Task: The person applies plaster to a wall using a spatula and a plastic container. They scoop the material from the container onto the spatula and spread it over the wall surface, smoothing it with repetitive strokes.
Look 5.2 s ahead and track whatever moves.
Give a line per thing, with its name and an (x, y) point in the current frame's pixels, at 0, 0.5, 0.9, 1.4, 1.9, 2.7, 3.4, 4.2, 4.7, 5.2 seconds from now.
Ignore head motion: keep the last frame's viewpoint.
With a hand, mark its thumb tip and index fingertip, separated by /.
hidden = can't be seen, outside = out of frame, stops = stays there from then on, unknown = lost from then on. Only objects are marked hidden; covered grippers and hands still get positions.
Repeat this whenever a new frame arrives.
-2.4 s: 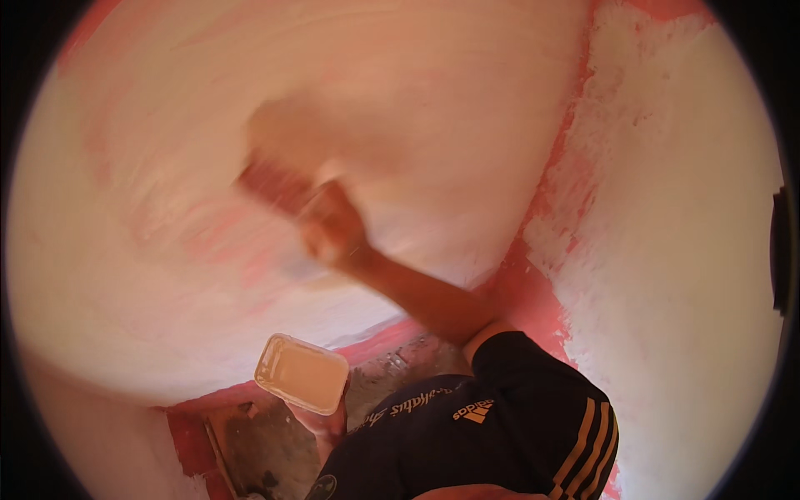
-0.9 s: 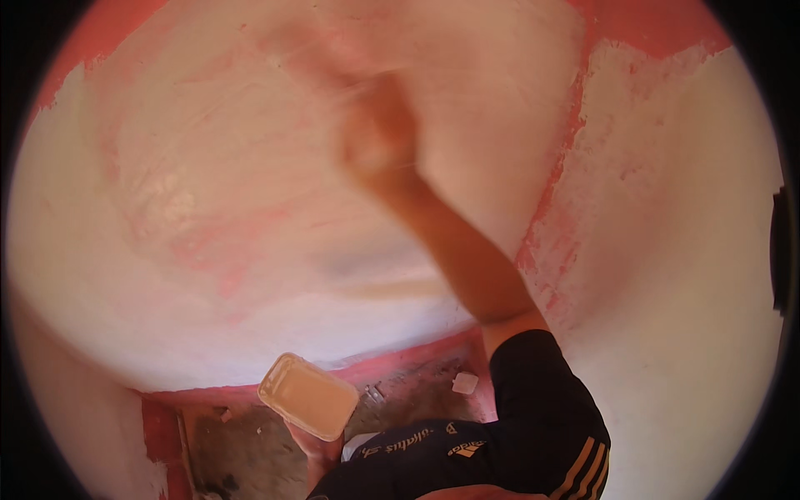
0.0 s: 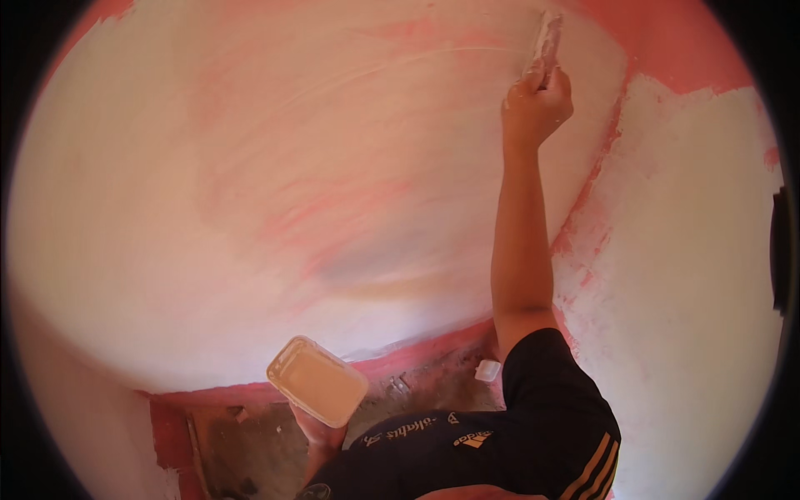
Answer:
rectangular plastic plaster container: (318, 381) (221, 417) (203, 416) (201, 418) (199, 424) (194, 423) (223, 415) (420, 326) (484, 306) (475, 303)
wide red plaster spatula: (544, 50) (261, 160) (146, 280) (186, 298) (210, 297) (190, 344) (228, 320) (614, 107) (567, 101) (546, 109)
left hand: (297, 390)/(312, 372) (201, 421)/(213, 406) (188, 421)/(197, 407) (185, 422)/(195, 410) (184, 426)/(193, 413) (180, 429)/(188, 416) (206, 420)/(218, 407) (406, 329)/(415, 320) (471, 313)/(482, 298) (461, 312)/(464, 294)
right hand: (526, 69)/(524, 63) (252, 195)/(251, 185) (166, 300)/(150, 292) (199, 316)/(183, 304) (218, 314)/(208, 299) (209, 356)/(198, 351) (251, 341)/(245, 338) (605, 120)/(606, 119) (564, 134)/(566, 134) (544, 132)/(543, 132)

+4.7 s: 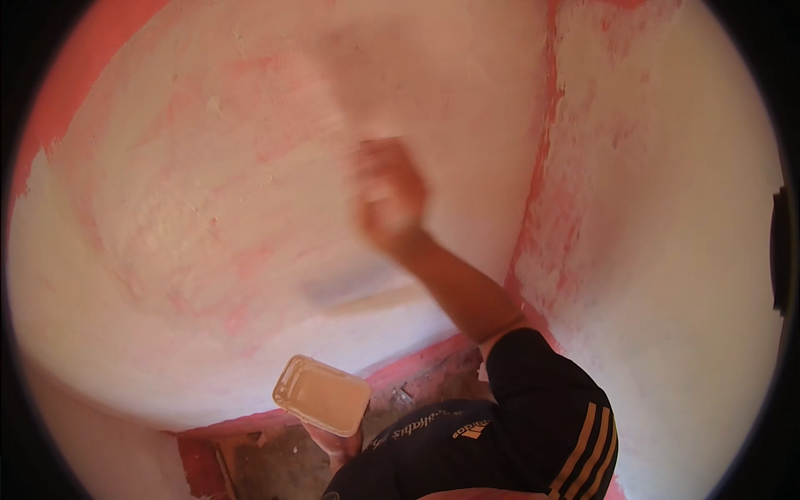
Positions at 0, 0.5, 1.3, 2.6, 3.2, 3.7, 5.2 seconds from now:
rectangular plastic plaster container: (321, 395) (306, 394) (204, 430) (173, 427) (172, 431) (166, 438) (357, 352)
wide red plaster spatula: (356, 100) (346, 124) (163, 352) (143, 365) (146, 387) (138, 349) (505, 138)
left hand: (300, 404)/(322, 385) (282, 405)/(294, 383) (191, 437)/(198, 423) (164, 431)/(168, 422) (161, 435)/(167, 425) (156, 440)/(163, 431) (337, 362)/(349, 345)
right hand: (361, 169)/(360, 172) (343, 169)/(345, 168) (181, 370)/(176, 365) (156, 384)/(153, 382) (161, 393)/(153, 390) (149, 365)/(141, 359) (501, 176)/(507, 159)

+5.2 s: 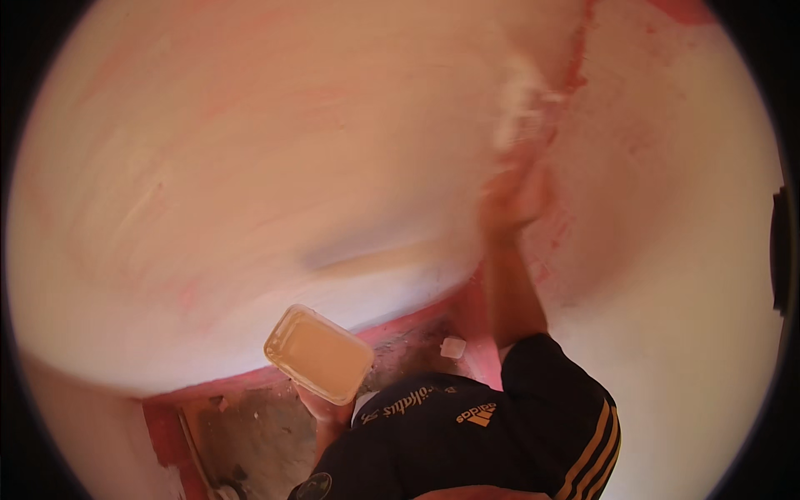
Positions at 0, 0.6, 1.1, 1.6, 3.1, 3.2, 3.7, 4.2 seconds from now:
rectangular plastic plaster container: (319, 354) (198, 421) (150, 446) (136, 442) (204, 376) (230, 365) (297, 325) (315, 336)
wide red plaster spatula: (525, 115) (119, 311) (107, 358) (115, 368) (567, 98) (586, 51) outside outside
left hand: (295, 366)/(310, 346) (181, 429)/(188, 410) (141, 453)/(143, 438) (128, 446)/(131, 434) (189, 377)/(203, 365) (210, 368)/(225, 355) (272, 334)/(293, 314) (292, 340)/(310, 321)
right hand: (513, 161)/(523, 142) (150, 333)/(144, 340) (121, 374)/(108, 367) (121, 372)/(109, 367) (550, 112)/(553, 104) (575, 66)/(575, 73) (589, 15)/(588, 17) outside

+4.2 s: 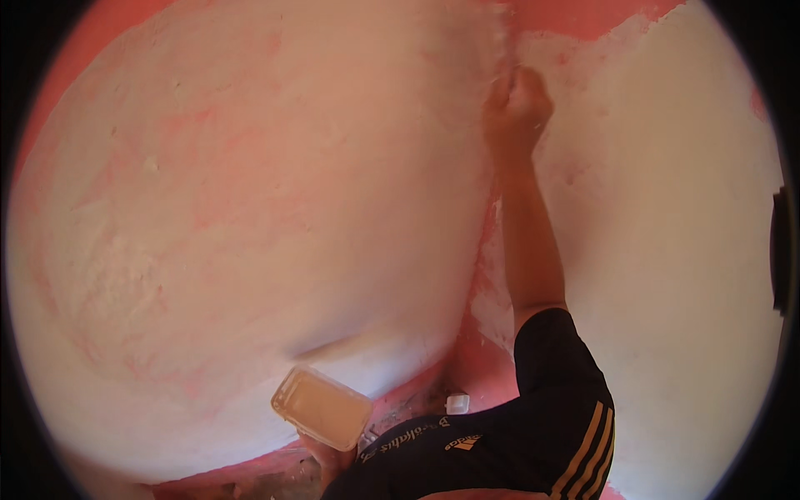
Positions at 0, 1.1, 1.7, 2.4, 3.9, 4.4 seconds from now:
rectangular plastic plaster container: (322, 407) (211, 475) outside (172, 497) outside outside
wide red plaster spatula: (502, 56) (178, 379) (155, 450) (180, 468) outside outside
left hand: (303, 413)/(316, 396) (195, 478)/(204, 465) outside/(161, 494) (165, 498)/(167, 488) outside outside
right hand: (497, 73)/(494, 71) (179, 380)/(166, 365) (163, 460)/(157, 452) (186, 477)/(182, 465) outside outside

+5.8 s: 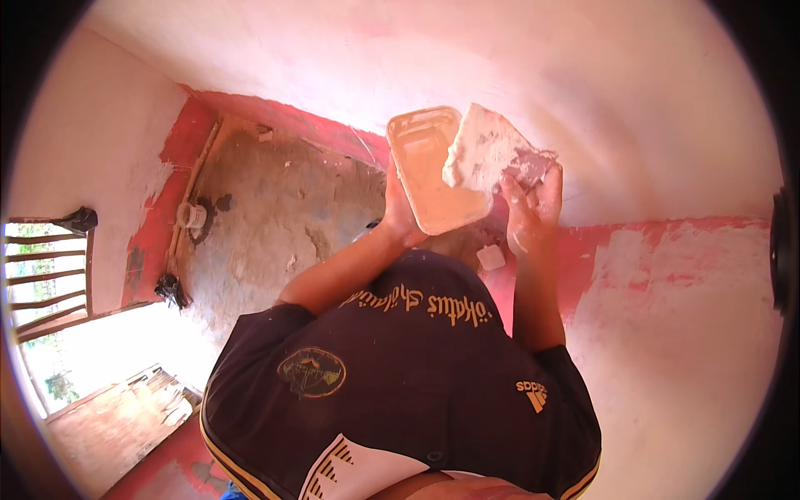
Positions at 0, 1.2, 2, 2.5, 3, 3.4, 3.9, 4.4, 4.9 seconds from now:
rectangular plastic plaster container: (435, 170) (257, 47) (257, 13) outside (497, 60) (429, 49) (242, 35) (183, 48) (180, 40)
wide red plaster spatula: (495, 154) (303, 30) outside (491, 14) (565, 75) (520, 43) outside outside outside
left hand: (397, 148)/(442, 140) (241, 35)/(273, 30) (244, 4)/(272, 0) outside (469, 34)/(509, 45) (396, 29)/(439, 33) (230, 27)/(252, 21) (173, 44)/(191, 39) (172, 46)/(189, 37)
right hand: (508, 179)/(525, 155) (297, 38)/(322, 25) outside (503, 23)/(518, 22) (580, 90)/(587, 80) (532, 52)/(542, 46) outside outside outside

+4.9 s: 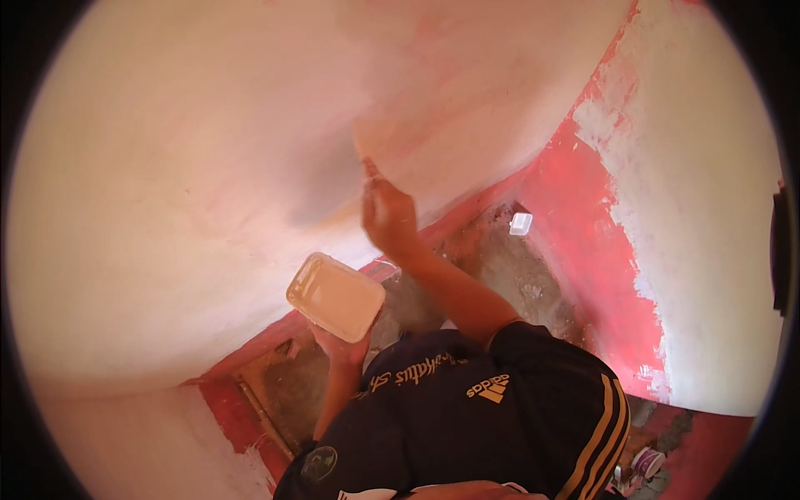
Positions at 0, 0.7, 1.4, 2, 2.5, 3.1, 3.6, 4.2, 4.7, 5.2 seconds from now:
rectangular plastic plaster container: (335, 296) (321, 282) (297, 296) (300, 315) (305, 326) (287, 333) (298, 335) (328, 295) (347, 284) (356, 299)
wide red plaster spatula: (368, 150) (482, 107) (484, 103) (473, 111) (502, 114) (524, 94) (546, 112) (531, 105) (546, 111) (547, 106)
left hand: (349, 308)/(333, 284) (311, 290)/(317, 268) (294, 307)/(295, 284) (284, 324)/(297, 298) (288, 340)/(299, 314) (273, 350)/(286, 321) (274, 344)/(290, 321) (354, 308)/(322, 290) (346, 290)/(338, 278) (334, 309)/(348, 290)
right hand: (378, 177)/(380, 160) (475, 122)/(470, 117) (463, 119)/(468, 112) (464, 134)/(470, 121) (496, 128)/(496, 123) (525, 105)/(522, 103) (537, 123)/(540, 112) (523, 121)/(529, 111) (538, 119)/(541, 112) (535, 121)/(536, 116)

